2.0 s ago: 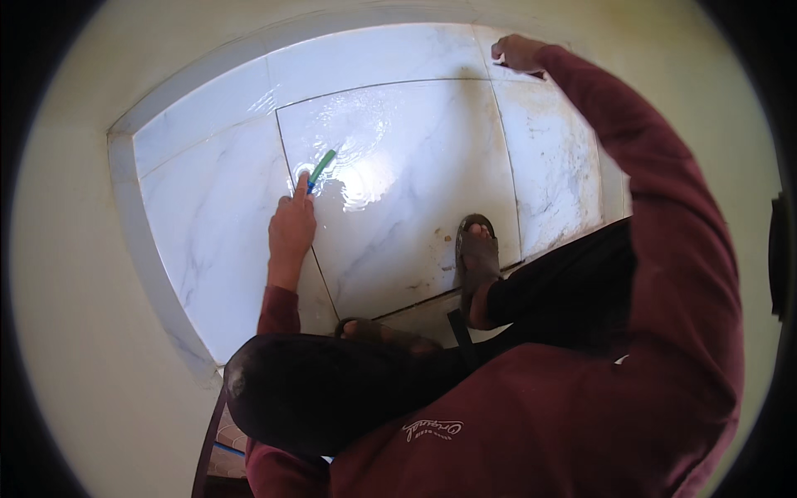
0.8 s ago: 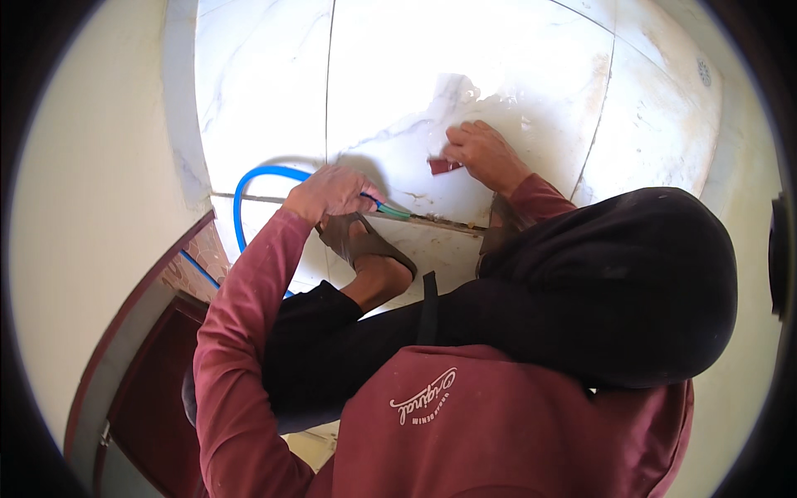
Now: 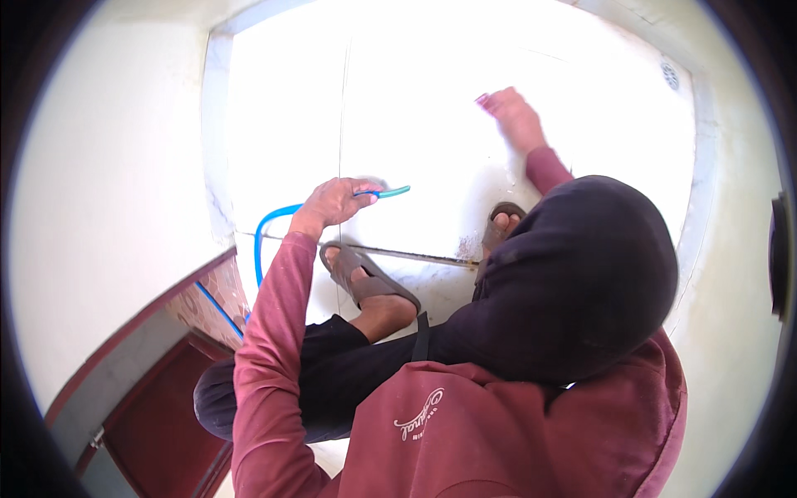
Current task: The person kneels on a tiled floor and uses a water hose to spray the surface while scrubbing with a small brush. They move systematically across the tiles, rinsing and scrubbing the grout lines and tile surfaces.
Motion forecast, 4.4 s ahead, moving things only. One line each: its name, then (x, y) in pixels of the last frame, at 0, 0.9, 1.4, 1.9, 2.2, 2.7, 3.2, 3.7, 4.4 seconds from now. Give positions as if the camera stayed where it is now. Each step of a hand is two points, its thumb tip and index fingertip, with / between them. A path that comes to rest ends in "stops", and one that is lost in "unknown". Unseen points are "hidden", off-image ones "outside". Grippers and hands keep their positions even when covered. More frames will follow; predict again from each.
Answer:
blue water hose with green tip: (270, 217) (513, 130) (548, 221) (559, 235) (566, 228) (541, 279) (558, 259) (555, 284) (559, 279)
small reddish-brown scrubbing pad: (484, 101) (573, 98) (604, 238) (640, 274) (629, 240) (546, 288) (573, 372) (613, 320) (616, 335)
left hand: (375, 198)/(379, 191) (512, 134)/(510, 122) (540, 220)/(545, 211) (555, 237)/(564, 227) (550, 228)/(562, 219) (532, 272)/(547, 268) (544, 255)/(559, 248) (545, 283)/(554, 277) (550, 275)/(560, 268)
right hand: (489, 108)/(487, 104) (544, 109)/(570, 96) (582, 219)/(607, 231) (633, 248)/(646, 267) (618, 230)/(632, 234) (541, 297)/(551, 285) (570, 372)/(579, 373) (609, 318)/(616, 317) (615, 333)/(621, 333)

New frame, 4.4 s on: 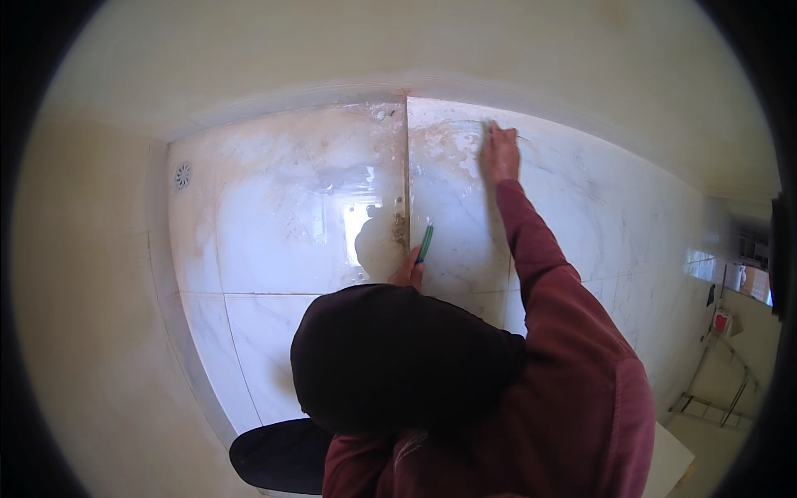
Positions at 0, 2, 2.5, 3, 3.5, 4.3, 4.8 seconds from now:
blue water hose with green tip: (425, 245) (366, 275) (329, 257) (283, 258) (285, 256) (286, 357) (288, 360)
small reddish-brown scrubbing pad: (491, 129) (395, 243) (371, 146) (359, 169) (359, 169) (290, 186) (211, 157)
left hand: (419, 262)/(414, 244) (362, 292)/(357, 279) (331, 271)/(324, 255) (288, 275)/(277, 261) (293, 273)/(281, 260) (268, 308)/(247, 298) (272, 305)/(252, 295)
right hand: (486, 137)/(485, 126) (400, 230)/(397, 230) (378, 155)/(376, 144) (379, 124)/(395, 103) (395, 133)/(391, 128) (297, 195)/(271, 202) (206, 181)/(205, 179)

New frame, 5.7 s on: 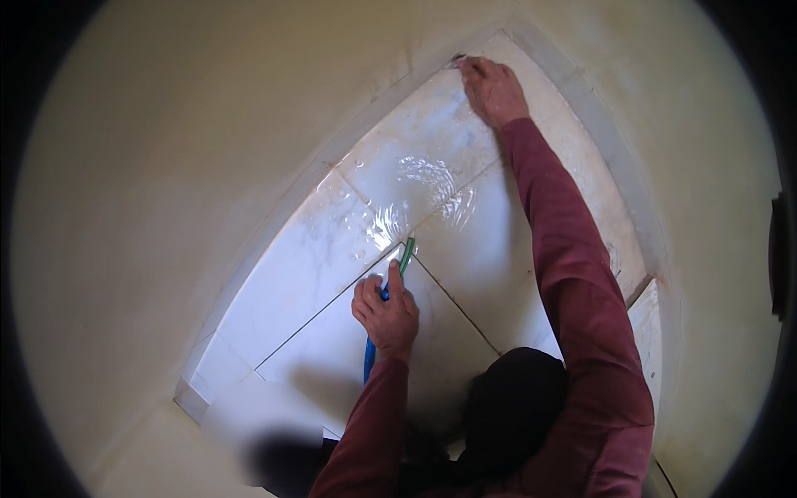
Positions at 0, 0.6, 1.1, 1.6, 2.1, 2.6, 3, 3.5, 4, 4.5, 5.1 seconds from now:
blue water hose with green tip: (370, 356) (368, 353) (373, 351) (368, 357) (372, 351) (372, 357) (373, 355) (375, 350) (374, 347) (372, 358) (357, 410)
small reddish-brown scrubbing pad: (461, 61) (446, 76) (506, 49) (493, 80) (523, 58) (545, 71) (565, 87) (557, 52) (580, 79) (604, 204) (595, 219)
left hand: (398, 289)/(395, 263) (394, 292)/(391, 266) (399, 291)/(398, 265) (394, 291)/(391, 266) (398, 290)/(397, 266) (399, 292)/(397, 266) (399, 291)/(397, 266) (403, 287)/(400, 264) (404, 284)/(399, 261) (397, 277)/(386, 259) (260, 295)/(245, 283)
right hand: (471, 78)/(466, 63) (445, 89)/(441, 76) (479, 68)/(480, 54) (474, 87)/(489, 71) (520, 70)/(524, 68) (547, 84)/(544, 74) (567, 101)/(559, 79) (573, 98)/(563, 70) (602, 132)/(589, 103) (609, 219)/(617, 202) (597, 238)/(598, 231)

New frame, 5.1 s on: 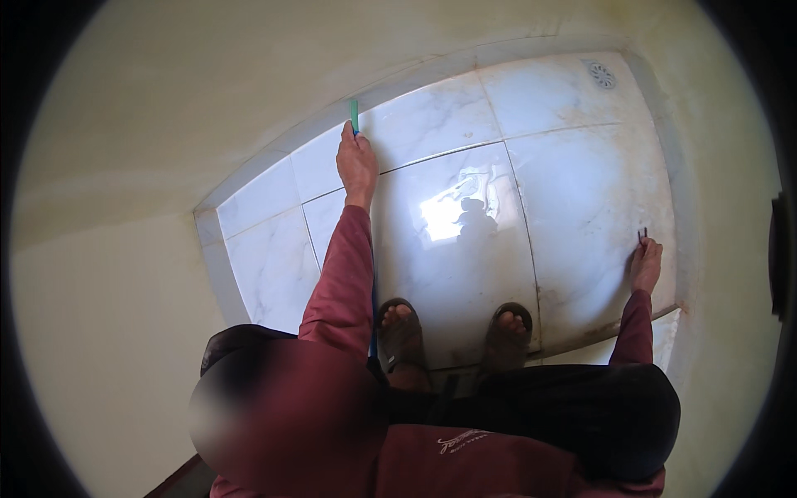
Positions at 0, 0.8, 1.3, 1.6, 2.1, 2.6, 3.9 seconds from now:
blue water hose with green tip: (375, 286) (391, 228) (427, 77) (460, 53) (519, 45) (434, 196) (409, 435)
left hand: (357, 133)/(347, 122) (402, 105)/(405, 124) (430, 83)/(426, 94) (461, 58)/(453, 74) (518, 51)/(506, 61) (423, 148)/(435, 134) (414, 460)/(399, 463)
right hand: (641, 245)/(644, 239) (640, 248)/(643, 241) (639, 249)/(643, 242) (638, 248)/(642, 241) (636, 250)/(639, 244) (639, 252)/(644, 246) (372, 265)/(362, 266)

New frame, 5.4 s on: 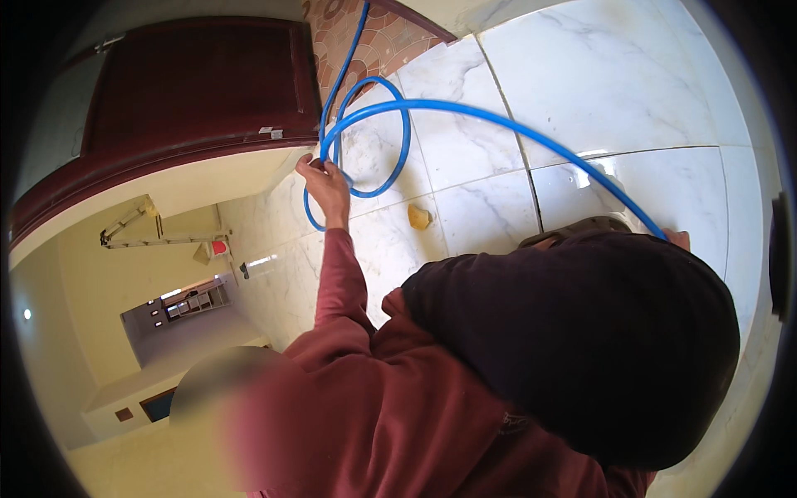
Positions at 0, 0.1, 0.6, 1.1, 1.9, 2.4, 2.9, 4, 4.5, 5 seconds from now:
blue water hose with green tip: (405, 105) (431, 84) (565, 140) (674, 270) (676, 279) (668, 254) (709, 315) (718, 208) (703, 197) (705, 200)
small reddish-brown scrubbing pad: hidden hidden hidden (591, 428) (591, 428) (591, 428) (583, 436) (742, 324) (762, 318) (768, 303)
left hand: (334, 163)/(324, 156) (371, 176)/(367, 166) (411, 210)/(412, 201) (523, 120)/(526, 114) (631, 176)/(648, 178) (592, 148)/(603, 144) (700, 290)/(712, 289) (709, 201)/(726, 206) (697, 194)/(717, 197) (700, 197)/(720, 203)
right hand: (673, 235)/(678, 226) (681, 234)/(685, 224) (666, 268)/(674, 262) (698, 338)/(694, 344) (709, 335)/(714, 354) (711, 308)/(722, 313) (584, 427)/(580, 436) (738, 318)/(737, 319) (760, 301)/(756, 303) (762, 306)/(759, 308)

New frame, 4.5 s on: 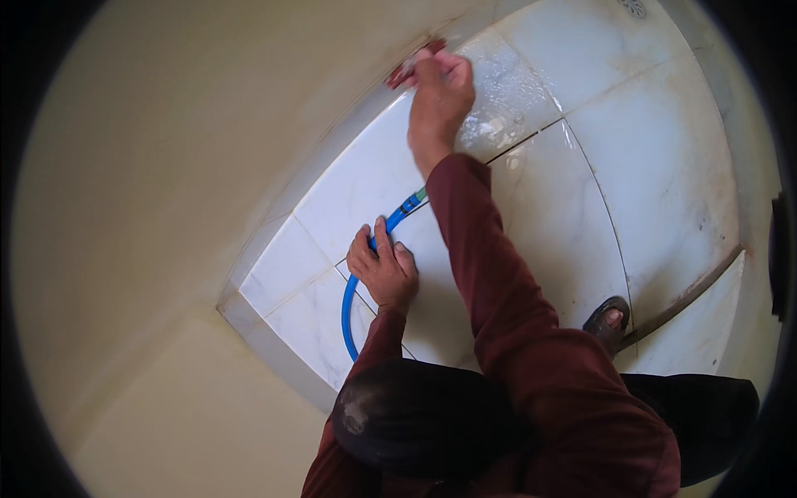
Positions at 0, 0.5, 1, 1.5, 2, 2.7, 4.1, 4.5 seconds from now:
blue water hose with green tip: (395, 218) (394, 218) (349, 287) (347, 291) (344, 302) (351, 287) (384, 226) (385, 227)
small reddish-brown scrubbing pad: (412, 65) (382, 88) (357, 111) (367, 102) (298, 173) (347, 122) outside outside
right hand: (404, 68)/(417, 69) (403, 62)/(413, 61) (373, 95)/(380, 98) (391, 75)/(404, 76) (311, 154)/(324, 154) (365, 96)/(377, 98) outside outside

